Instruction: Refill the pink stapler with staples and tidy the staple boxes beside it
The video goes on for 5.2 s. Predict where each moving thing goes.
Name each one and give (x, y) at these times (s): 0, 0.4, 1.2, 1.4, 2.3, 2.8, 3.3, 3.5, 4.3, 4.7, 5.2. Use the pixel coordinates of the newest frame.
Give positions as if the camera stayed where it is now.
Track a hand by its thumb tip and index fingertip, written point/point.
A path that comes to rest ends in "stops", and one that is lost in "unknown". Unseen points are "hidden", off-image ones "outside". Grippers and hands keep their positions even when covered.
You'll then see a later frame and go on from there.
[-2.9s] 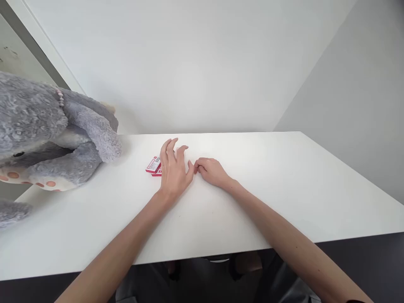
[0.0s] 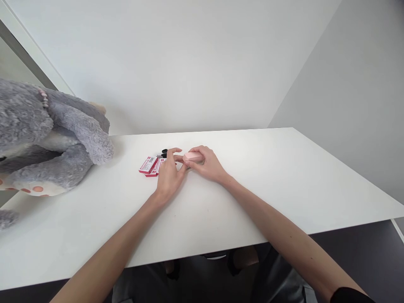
pink stapler: (193, 158) (193, 158) (195, 158) (195, 158) (196, 157) (197, 158) (202, 159) (204, 159) (204, 160) (197, 161) (200, 160)
red and white staple box: (158, 166) (158, 166) (158, 166) (158, 166) (158, 166) (158, 166) (158, 166) (158, 166) (158, 166) (162, 167) (166, 168)
left hand: (186, 162)/(182, 152) (188, 161)/(182, 152) (191, 162)/(185, 154) (190, 162)/(185, 155) (191, 165)/(187, 157) (192, 166)/(189, 158) (193, 170)/(192, 163) (192, 169)/(192, 163) (189, 165)/(192, 157) (162, 154)/(161, 145) (161, 149)/(157, 138)
right hand: (185, 162)/(188, 155) (186, 162)/(190, 155) (188, 160)/(191, 154) (188, 160)/(191, 154) (190, 156)/(191, 153) (194, 149)/(192, 148) (221, 134)/(217, 140) (227, 137)/(223, 141) (228, 141)/(226, 141) (211, 145)/(207, 144) (208, 148)/(203, 147)

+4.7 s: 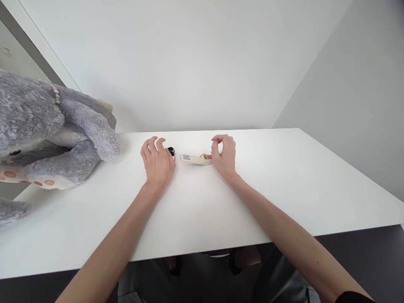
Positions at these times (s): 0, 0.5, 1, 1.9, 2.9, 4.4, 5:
red and white staple box: (168, 164) (172, 165) (171, 149) (168, 159) (171, 148) (184, 149) (185, 149)
left hand: (168, 151)/(167, 142) (167, 146)/(164, 135) (163, 141)/(161, 135) (176, 154)/(168, 157) (166, 134)/(167, 137) (172, 137)/(173, 148) (173, 137)/(174, 147)
right hand: (217, 143)/(213, 142) (213, 146)/(209, 145) (208, 150)/(204, 149) (208, 150)/(203, 150) (207, 151)/(202, 151) (190, 160)/(194, 147) (192, 158)/(194, 148)

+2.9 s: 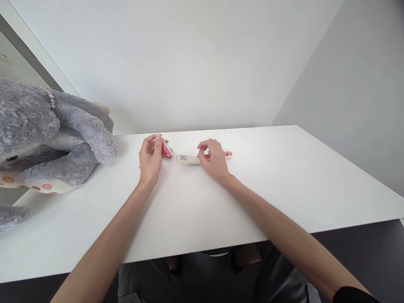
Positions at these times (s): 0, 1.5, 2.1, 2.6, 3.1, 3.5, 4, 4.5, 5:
red and white staple box: (166, 150) (179, 150) (180, 150) (189, 154) (183, 152) (180, 151) (178, 151) (180, 152) (181, 154)
left hand: (161, 135)/(163, 139) (167, 138)/(169, 149) (168, 139)/(170, 149) (180, 145)/(184, 150) (172, 140)/(171, 154) (169, 139)/(168, 157) (166, 138)/(167, 156) (170, 140)/(168, 156) (173, 142)/(176, 155)
right hand: (203, 151)/(198, 151) (186, 161)/(190, 147) (188, 159)/(190, 148) (188, 157)/(184, 150) (191, 152)/(191, 156) (185, 160)/(187, 147) (187, 158)/(185, 146) (191, 151)/(189, 146) (190, 152)/(190, 150)

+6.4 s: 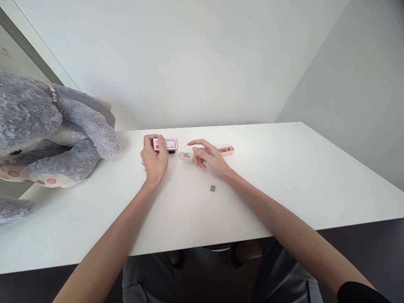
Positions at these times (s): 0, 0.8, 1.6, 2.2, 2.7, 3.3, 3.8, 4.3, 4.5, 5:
red and white staple box: (167, 145) hidden hidden (163, 162) stops
small strip of metal staples: (213, 189) (213, 189) (213, 189) (213, 189) (212, 190) (220, 149) (227, 141) (224, 152) stops
left hand: (161, 136)/(161, 141) (176, 156)/(175, 152) (176, 147)/(176, 148) (190, 156)/(186, 152) (192, 155)/(189, 154) (191, 155)/(188, 157) (192, 155)/(189, 158) stops
right hand: (193, 149)/(187, 147) (193, 150)/(188, 153) (191, 154)/(188, 158) (188, 177)/(194, 177) (214, 195)/(211, 191) (223, 146)/(219, 153) (226, 142)/(224, 141) (225, 152)/(223, 153) stops

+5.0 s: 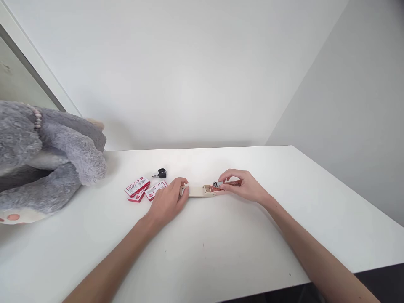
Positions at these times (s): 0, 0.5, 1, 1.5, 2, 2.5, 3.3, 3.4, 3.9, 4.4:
left hand: (186, 187)/(185, 187) (185, 188)/(185, 188) (185, 190)/(185, 185) (188, 191)/(187, 189) (188, 191)/(188, 189) (188, 192)/(189, 191) (190, 192)/(190, 196) (191, 193)/(191, 197) (199, 207)/(194, 199) (200, 208)/(195, 200)
right hand: (221, 185)/(220, 185) (218, 192)/(218, 187) (226, 191)/(225, 182) (226, 183)/(227, 177) (225, 181)/(225, 176) (224, 183)/(235, 189) (217, 187)/(219, 179) (217, 188)/(218, 180) (215, 191)/(215, 181) (211, 194)/(209, 185)

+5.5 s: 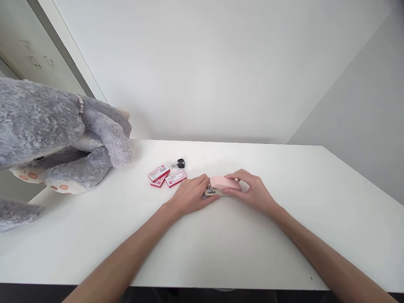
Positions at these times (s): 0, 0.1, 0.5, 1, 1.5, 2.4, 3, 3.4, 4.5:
pink stapler: (223, 185) (224, 184) (232, 178) (237, 177) stops
red and white staple box: (176, 178) (176, 178) (176, 178) (176, 178) (176, 178) (191, 175) (189, 176) (190, 175) (193, 174)
red and white staple box: (158, 173) (158, 173) (158, 173) (158, 173) (158, 173) (165, 172) (166, 172) (168, 172) (173, 173)
left hand: (219, 196)/(207, 192) (218, 195)/(207, 190) (201, 172)/(197, 163) (205, 178)/(200, 164) (197, 169)/(194, 159) (197, 175)/(188, 164) (195, 174)/(182, 162) (195, 175)/(184, 164) (201, 178)/(190, 165)
right hand: (224, 190)/(225, 181) (225, 189)/(227, 181) (231, 179)/(234, 176) (233, 174)/(236, 166) (243, 166)/(238, 162) stops

